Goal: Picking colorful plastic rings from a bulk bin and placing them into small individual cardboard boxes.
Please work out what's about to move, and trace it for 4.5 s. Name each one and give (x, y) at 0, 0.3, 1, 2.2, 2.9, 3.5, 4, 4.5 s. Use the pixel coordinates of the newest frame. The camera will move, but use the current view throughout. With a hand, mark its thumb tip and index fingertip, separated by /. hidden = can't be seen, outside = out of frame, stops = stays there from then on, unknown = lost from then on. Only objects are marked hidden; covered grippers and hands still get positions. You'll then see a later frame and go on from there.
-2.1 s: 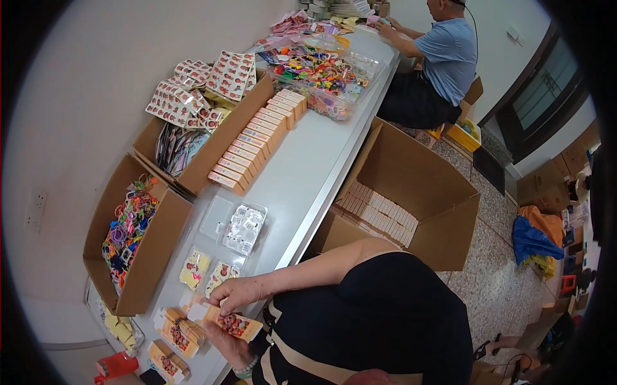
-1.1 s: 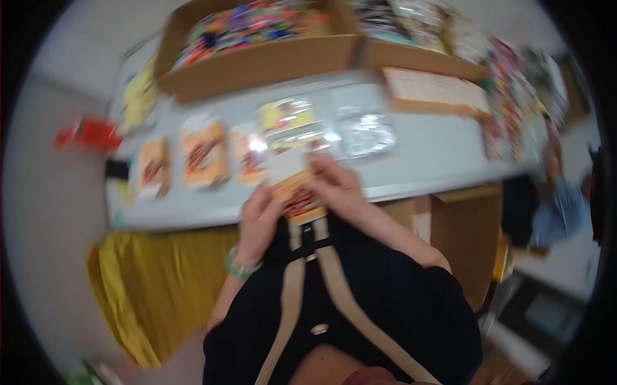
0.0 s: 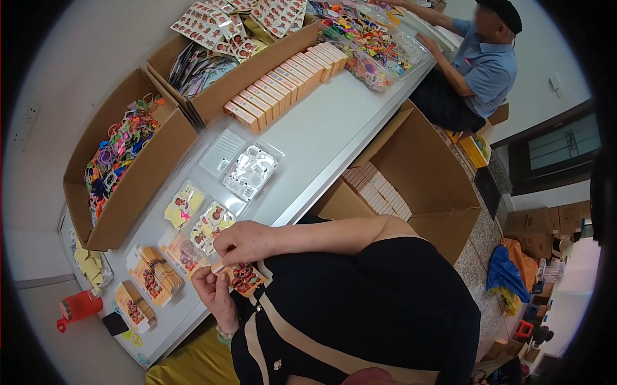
small orange printed box: (242, 277) (244, 279) (247, 273) (184, 248) (194, 242) (193, 246) (196, 244) (201, 243)
left hand: (221, 275)/(207, 268) (223, 276)/(204, 266) (233, 272)/(225, 257) (179, 251)/(176, 223) (203, 253)/(192, 227) (197, 249)/(190, 226) (199, 251)/(191, 227) (205, 250)/(196, 229)
right hand: (229, 263)/(231, 257) (221, 261)/(221, 258) (250, 254)/(235, 251) (195, 87)/(197, 80) (215, 106)/(211, 105) (211, 105)/(207, 104) (213, 93)/(212, 93) (218, 98)/(215, 95)

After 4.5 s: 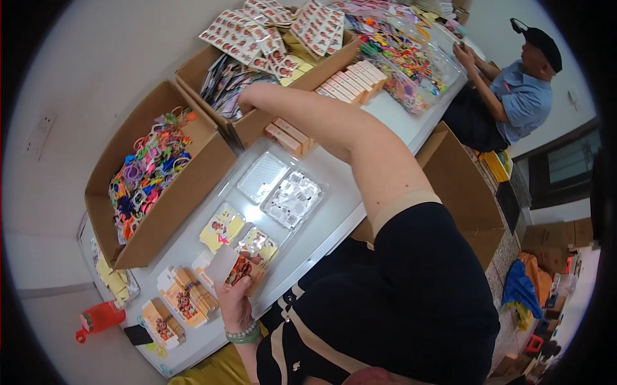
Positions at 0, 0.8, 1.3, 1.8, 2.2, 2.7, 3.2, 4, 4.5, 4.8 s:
small orange printed box: (242, 270) (245, 269) (241, 281) (254, 284) (275, 295) (283, 308) (265, 299) (264, 295) (273, 290) (272, 295)
blue and yellow card: hidden hidden (243, 74) (236, 292) (258, 299) (280, 305) (259, 294) (259, 292) (268, 286) (268, 292)
small yellow-backed sticker: hidden hidden hidden hidden hidden hidden (245, 253) (249, 287) hidden hidden
left hand: (247, 279)/(236, 255) (258, 277)/(246, 249) (256, 289)/(241, 263) (274, 295)/(254, 269) (293, 300)/(278, 279) (286, 320)/(288, 291) (268, 302)/(264, 282) (279, 301)/(262, 277) (285, 298)/(273, 272) (280, 299)/(275, 278)
right hand: (252, 115)/(248, 112) (259, 105)/(260, 104) (253, 68)/(249, 64) (255, 261)/(237, 277) (276, 296)/(254, 308) (266, 245)/(256, 241) (250, 250)/(248, 245) (256, 275)/(249, 276) (283, 235)/(277, 233) (296, 215)/(289, 212)

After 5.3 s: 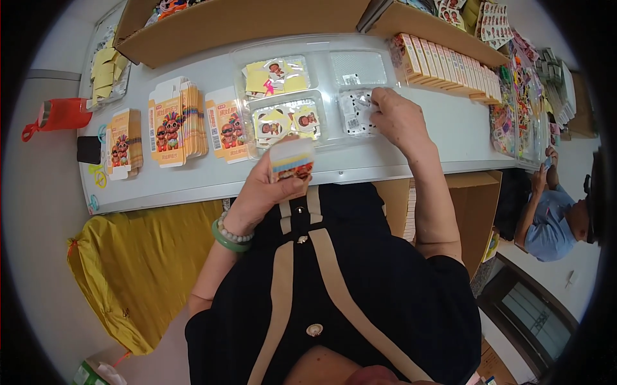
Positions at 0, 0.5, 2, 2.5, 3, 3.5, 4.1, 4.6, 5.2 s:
small orange printed box: (292, 167) (267, 158) (299, 170) (300, 168) (291, 164) (235, 113) (240, 102) (244, 104) (251, 109)
blue and yellow card: (291, 161) (265, 150) (301, 164) (302, 160) (288, 157) (233, 114) (238, 101) (242, 102) (250, 104)
small clear packet: (369, 102) (381, 102) (372, 89) (373, 102) (285, 147) hidden hidden hidden hidden
left hand: (305, 184)/(302, 149) (280, 167)/(280, 145) (311, 189)/(310, 157) (314, 187)/(314, 158) (307, 189)/(307, 145) (262, 132)/(257, 88) (255, 120)/(252, 82) (258, 122)/(256, 85) (269, 129)/(260, 94)
right hand: (381, 113)/(380, 103) (383, 106)/(381, 91) (389, 90)/(389, 88) (384, 103)/(386, 100) (310, 157)/(298, 148) (246, 102)/(235, 90) (307, 1)/outside outside outside

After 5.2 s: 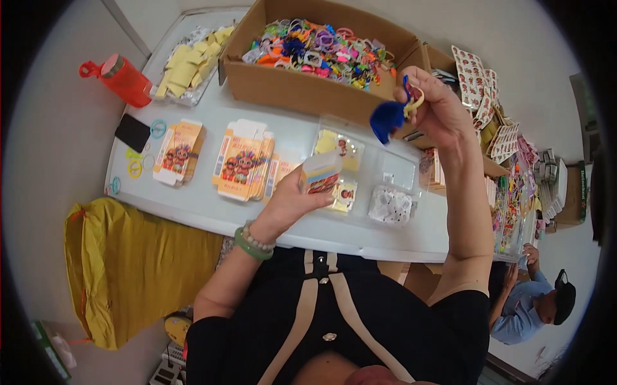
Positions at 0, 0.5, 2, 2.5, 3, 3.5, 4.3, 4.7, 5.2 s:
small orange printed box: (321, 178) (333, 212) (337, 227) (336, 237) (324, 259) (322, 263) stops
blue plastic toy with ring: (393, 114) (343, 201) (335, 228) (337, 235) (326, 258) (322, 258) hidden hidden hidden
left hand: (333, 200)/(330, 168) (347, 238)/(350, 208) (346, 251)/(354, 219) (346, 253)/(352, 230) (328, 274)/(334, 251) (313, 262)/(328, 248) (313, 249)/(319, 244) (312, 251)/(318, 242) (313, 257)/(320, 240)
right hand: (412, 76)/(406, 81) (362, 181)/(363, 178) (354, 235)/(344, 227) (353, 244)/(351, 234) (342, 248)/(336, 246) (333, 250)/(327, 249) (329, 253)/(327, 245) (327, 250)/(329, 246) (332, 255)/(326, 247)

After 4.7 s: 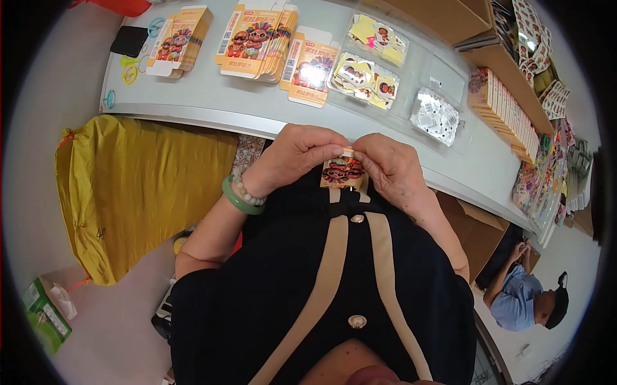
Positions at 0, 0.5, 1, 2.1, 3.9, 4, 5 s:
small orange printed box: (343, 169) (343, 170) (333, 169) (494, 163) stops
small orange printed box: (309, 67) (309, 67) (309, 67) (308, 61) (349, 165) (350, 161) (342, 129)
left hand: (339, 153)/(346, 144) (338, 162)/(349, 141) (330, 158)/(342, 138) (318, 101)/(300, 73) (344, 184)/(369, 161) (350, 187)/(374, 161) (338, 116)/(339, 102)
right hand: (358, 155)/(360, 150) (363, 162)/(356, 150) (351, 168)/(349, 144) (466, 128)/(470, 116) (371, 175)/(368, 165) (373, 176)/(368, 165) (364, 117)/(356, 101)

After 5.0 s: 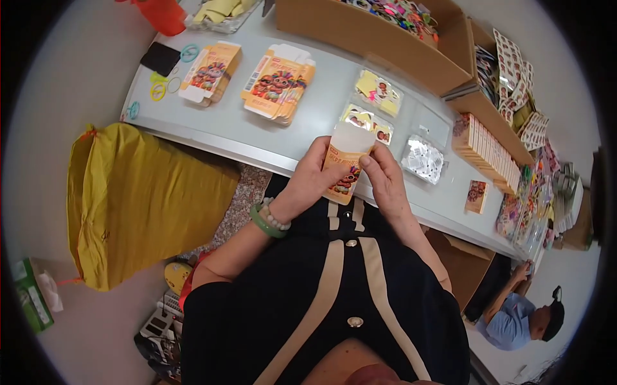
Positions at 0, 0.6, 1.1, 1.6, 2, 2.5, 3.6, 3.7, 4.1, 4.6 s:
small orange printed box: (344, 168) (350, 182) (348, 195) (351, 194) (349, 196) (348, 196) (367, 178) (400, 151) (381, 124) (374, 121)
left hand: (342, 158)/(342, 146) (344, 174)/(346, 156) (341, 191)/(345, 170) (340, 186)/(339, 179) (343, 186)/(341, 161) (337, 189)/(344, 164) (352, 151)/(360, 144) (368, 158)/(374, 144) (385, 136)/(387, 109) (380, 141)/(378, 114)
right hand: (364, 159)/(356, 145) (365, 180)/(372, 157) (364, 193)/(363, 186) (377, 173)/(370, 169) (361, 183)/(355, 177) (371, 184)/(359, 174) (386, 175)/(389, 157) (399, 169)/(401, 150) (469, 89)/(468, 85) (446, 87)/(440, 80)

